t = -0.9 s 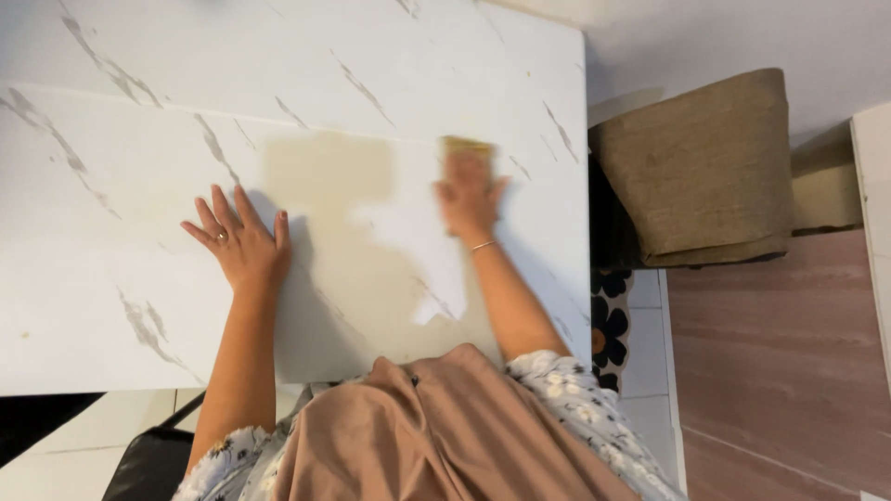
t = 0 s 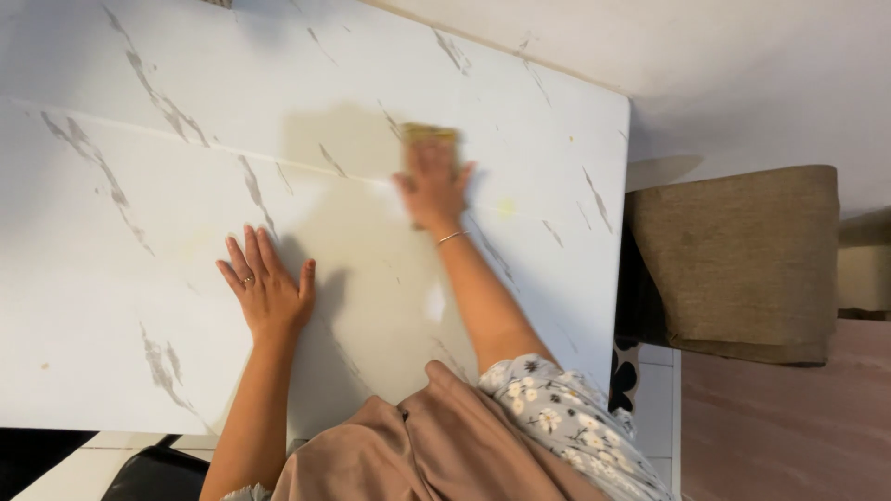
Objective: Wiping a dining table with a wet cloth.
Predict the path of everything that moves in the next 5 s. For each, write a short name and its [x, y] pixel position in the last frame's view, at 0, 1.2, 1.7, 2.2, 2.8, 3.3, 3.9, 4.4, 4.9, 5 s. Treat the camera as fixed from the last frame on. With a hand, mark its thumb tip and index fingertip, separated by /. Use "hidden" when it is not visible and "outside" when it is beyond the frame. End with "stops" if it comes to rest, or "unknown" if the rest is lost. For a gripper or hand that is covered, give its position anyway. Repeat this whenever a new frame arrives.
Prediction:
yellow-brown wiping cloth: [430, 150] [283, 3] [548, 95] [555, 218] [562, 372] [363, 228] [525, 336] [571, 298] [379, 257] [240, 274]
left hand: [311, 261]/[256, 232] [272, 149]/[216, 124] [265, 151]/[206, 137] [258, 163]/[200, 148] [225, 330]/[205, 315] [179, 436]/[166, 425] [240, 383]/[206, 374] [223, 418]/[196, 416] [101, 468]/[68, 461] outside
right hand: [395, 175]/[414, 140] [268, 31]/outside [522, 108]/[538, 83] [594, 189]/[612, 182] [523, 361]/[562, 351] [314, 261]/[341, 218] [494, 355]/[509, 326] [534, 298]/[563, 275] [327, 279]/[357, 238] [198, 314]/[213, 262]

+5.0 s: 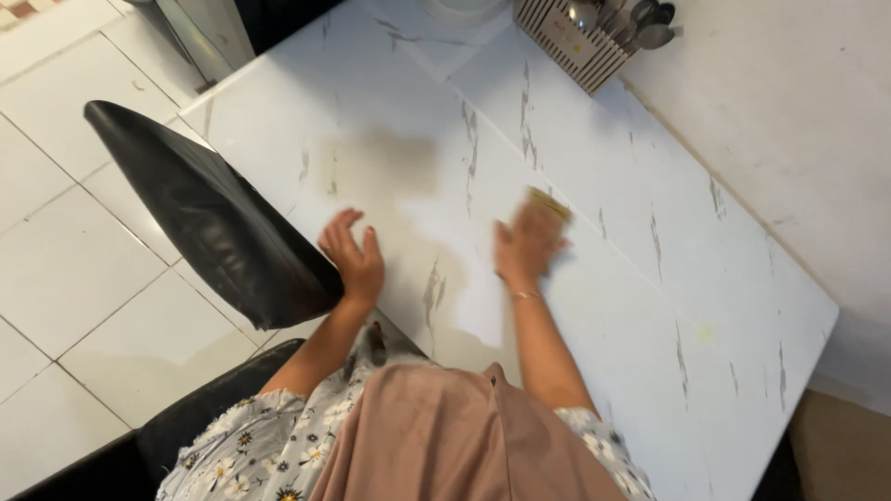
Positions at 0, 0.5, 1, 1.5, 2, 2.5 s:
yellow-brown wiping cloth: [542, 217] [518, 238] [578, 164] [415, 221] [523, 168] [407, 48]
left hand: [369, 230]/[361, 214] [374, 253]/[359, 233] [374, 251]/[361, 231] [364, 251]/[353, 231] [370, 256]/[356, 234] [358, 258]/[343, 237]
right hand: [498, 225]/[530, 201] [494, 262]/[506, 231] [540, 163]/[569, 146] [390, 262]/[395, 223] [480, 173]/[513, 154] [367, 72]/[391, 42]

